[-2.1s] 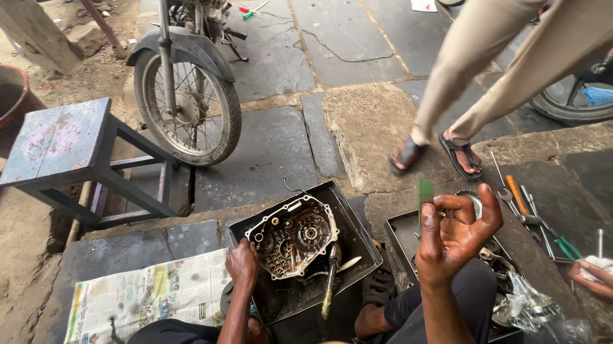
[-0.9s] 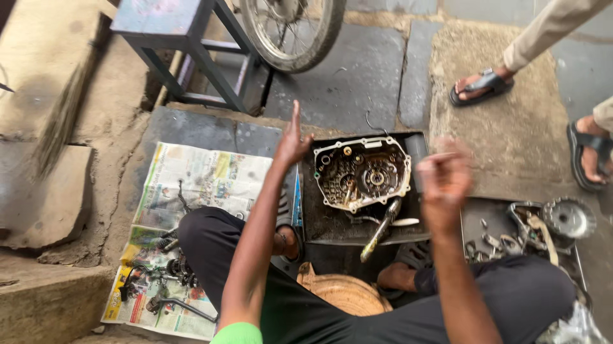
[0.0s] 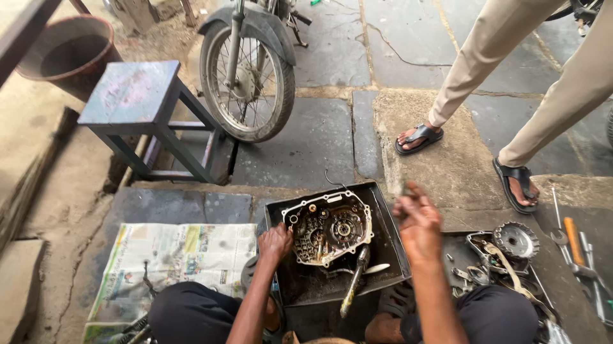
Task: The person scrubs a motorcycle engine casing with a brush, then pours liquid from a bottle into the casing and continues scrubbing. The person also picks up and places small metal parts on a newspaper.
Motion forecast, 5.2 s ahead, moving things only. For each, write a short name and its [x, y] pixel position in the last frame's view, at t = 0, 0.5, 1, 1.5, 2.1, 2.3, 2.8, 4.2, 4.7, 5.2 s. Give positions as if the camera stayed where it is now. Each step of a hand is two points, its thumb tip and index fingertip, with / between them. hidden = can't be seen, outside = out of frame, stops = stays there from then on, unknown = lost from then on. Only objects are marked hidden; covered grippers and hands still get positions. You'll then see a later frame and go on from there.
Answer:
flat metal scraper blade: [407, 194] [442, 195] [424, 198] [408, 203] [374, 208] [374, 202] [378, 212] [416, 206] [481, 191] [500, 163]
left hand: [292, 227]/[282, 230] [288, 226]/[282, 230] [286, 226]/[283, 230] [287, 225]/[282, 226] [283, 217]/[281, 224] [267, 179]/[263, 186] [266, 205]/[265, 192] [321, 206]/[313, 191] [316, 208]/[307, 194] [311, 206]/[301, 192]
right hand: [404, 202]/[407, 186] [445, 203]/[447, 182] [430, 204]/[429, 185] [413, 206]/[411, 187] [380, 213]/[379, 194] [380, 211]/[377, 194] [381, 213]/[379, 198] [423, 208]/[418, 199] [481, 201]/[474, 195] [502, 172]/[512, 173]

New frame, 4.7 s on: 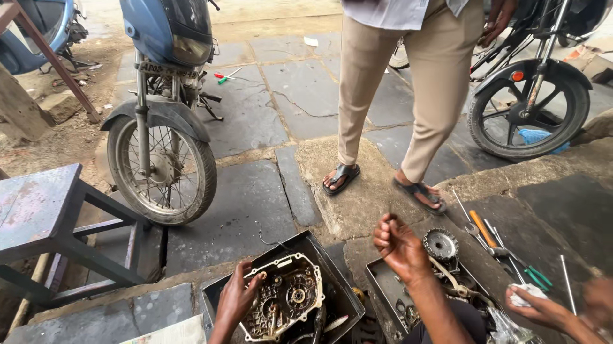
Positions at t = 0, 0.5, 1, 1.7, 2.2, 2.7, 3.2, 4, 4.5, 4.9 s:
flat metal scraper blade: [390, 216] [388, 192] [332, 251] [355, 219] [323, 273] [332, 261] [340, 250] [334, 256] [345, 250] [352, 244]
left hand: [259, 276]/[248, 264] [254, 276]/[241, 265] [255, 271]/[243, 260] [156, 278]/[196, 242] [182, 269]/[185, 254] [185, 270]/[186, 258] [237, 309]/[233, 309] [241, 310]/[236, 313] [239, 301]/[227, 301] [240, 292]/[231, 285]
right hand: [393, 224]/[386, 221] [392, 199]/[399, 197] [338, 244]/[335, 241] [365, 223]/[354, 221] [322, 261]/[319, 252] [343, 240]/[334, 235] [348, 254]/[341, 246] [341, 261]/[334, 251] [348, 253]/[342, 244] [355, 244]/[348, 234]

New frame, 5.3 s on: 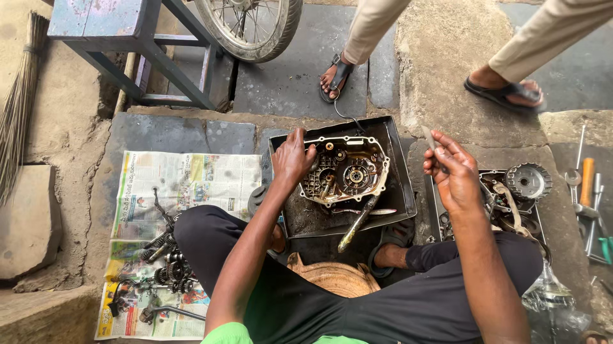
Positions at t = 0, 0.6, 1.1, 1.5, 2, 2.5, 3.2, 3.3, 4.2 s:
flat metal scraper blade: [431, 144] [409, 160] [485, 144] [491, 159] [495, 169] [506, 165] [520, 161] [515, 155] [510, 171]
left hand: [309, 147]/[301, 134] [305, 146]/[295, 133] [301, 150]/[293, 136] [305, 152]/[298, 135] [303, 153]/[295, 136] [309, 148]/[300, 126] [321, 163]/[315, 159] [336, 185]/[339, 197] [338, 188]/[351, 201]
right hand: [438, 150]/[433, 135] [406, 162]/[409, 141] [478, 151]/[479, 126] [481, 161]/[545, 139] [486, 172]/[563, 158] [502, 160]/[500, 136] [517, 166]/[525, 159] [510, 164]/[519, 158] [501, 178]/[505, 169]

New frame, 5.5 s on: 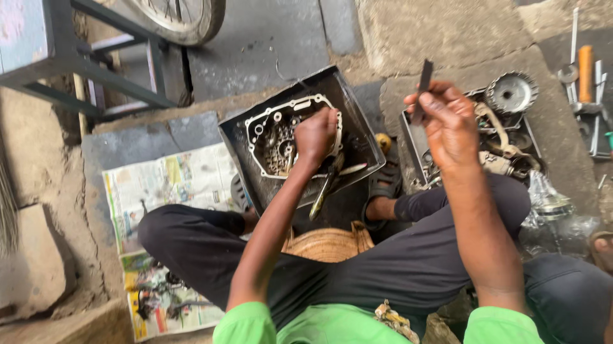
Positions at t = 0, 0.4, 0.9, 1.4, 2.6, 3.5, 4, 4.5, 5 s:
flat metal scraper blade: [421, 92] [366, 119] [322, 141] stops
yellow plastic squeeze bottle: [382, 142] [382, 142] [382, 142] [382, 142] [430, 52] [344, 107] [346, 107] [346, 110] [348, 104]
small metal pin: hidden hidden [285, 124] [292, 124] [318, 131] [318, 136] [319, 139] [313, 136] [316, 133]
left hand: [334, 110]/[330, 117] [260, 127]/[267, 126] [278, 124]/[284, 120] [284, 132]/[291, 129] [319, 131]/[317, 131] [319, 136]/[322, 138] [321, 141]/[323, 138] [314, 137]/[321, 143] [313, 135]/[318, 130]
right hand: [425, 97]/[425, 88] [372, 123]/[373, 117] [341, 129]/[334, 121] [414, 124]/[398, 110] [442, 59]/[429, 50] [339, 131]/[357, 95] [334, 134]/[357, 91] [336, 137]/[353, 96] [340, 127]/[354, 90]

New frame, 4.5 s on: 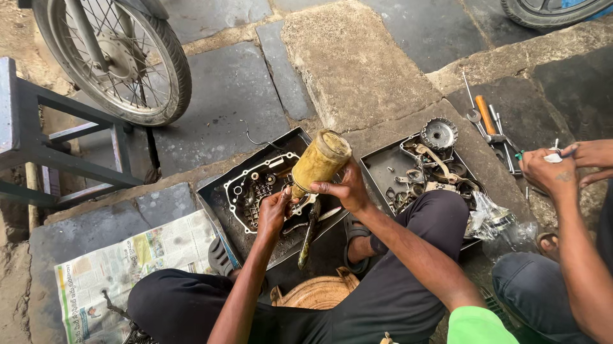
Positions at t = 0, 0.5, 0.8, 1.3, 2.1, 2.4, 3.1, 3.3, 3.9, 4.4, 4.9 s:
yellow plastic squeeze bottle: [320, 162] [322, 157] [321, 157] [320, 160] [327, 161] [328, 160] [325, 159] [334, 147] [338, 153] [351, 140] [351, 167]
small metal pin: [288, 192] [291, 189] [296, 190] [296, 190] [299, 182] [298, 181] [299, 180] [296, 182] [301, 181] [296, 182] [284, 193]
left hand: [289, 193]/[296, 197] [289, 191]/[292, 186] [296, 193]/[297, 193] [297, 192]/[298, 189] [297, 189]/[299, 179] [296, 186]/[297, 177] [298, 185]/[297, 179] [299, 185]/[294, 184] [297, 185]/[299, 178] [298, 187]/[299, 180] [288, 198]/[287, 196]
right hand: [313, 187]/[322, 152] [316, 178]/[322, 147] [316, 180]/[325, 145] [315, 184]/[321, 152] [323, 184]/[330, 154] [323, 182]/[330, 155] [324, 180]/[331, 149] [334, 161]/[342, 137] [333, 173]/[341, 148] [360, 142]/[351, 136] [339, 174]/[362, 146]

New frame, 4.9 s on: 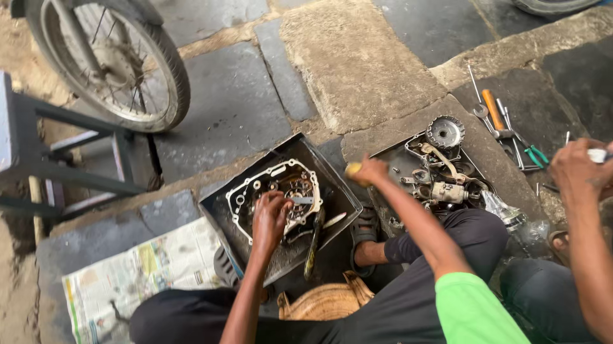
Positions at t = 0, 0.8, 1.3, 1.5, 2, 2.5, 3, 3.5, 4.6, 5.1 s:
yellow plastic squeeze bottle: [355, 171] [352, 187] [352, 187] [352, 187] [352, 187] [352, 187] [352, 187] [352, 187] hidden hidden
small metal pin: [287, 200] [289, 196] [287, 189] [275, 189] [280, 189] [270, 197] [273, 205] [279, 198] hidden [101, 252]
left hand: [292, 205]/[290, 203] [290, 200]/[291, 199] [288, 194]/[285, 190] [279, 190]/[275, 189] [282, 191]/[279, 190] [273, 198]/[271, 199] [275, 208]/[271, 208] [280, 201]/[280, 199] [272, 187]/[273, 186] [109, 247]/[108, 240]
right hand: [343, 177]/[366, 147] [358, 172]/[353, 167] [464, 115]/[461, 109] [424, 143]/[421, 118] [555, 190]/[533, 193] outside outside [426, 271]/[435, 249] [389, 112]/[396, 84] [380, 160]/[377, 139]

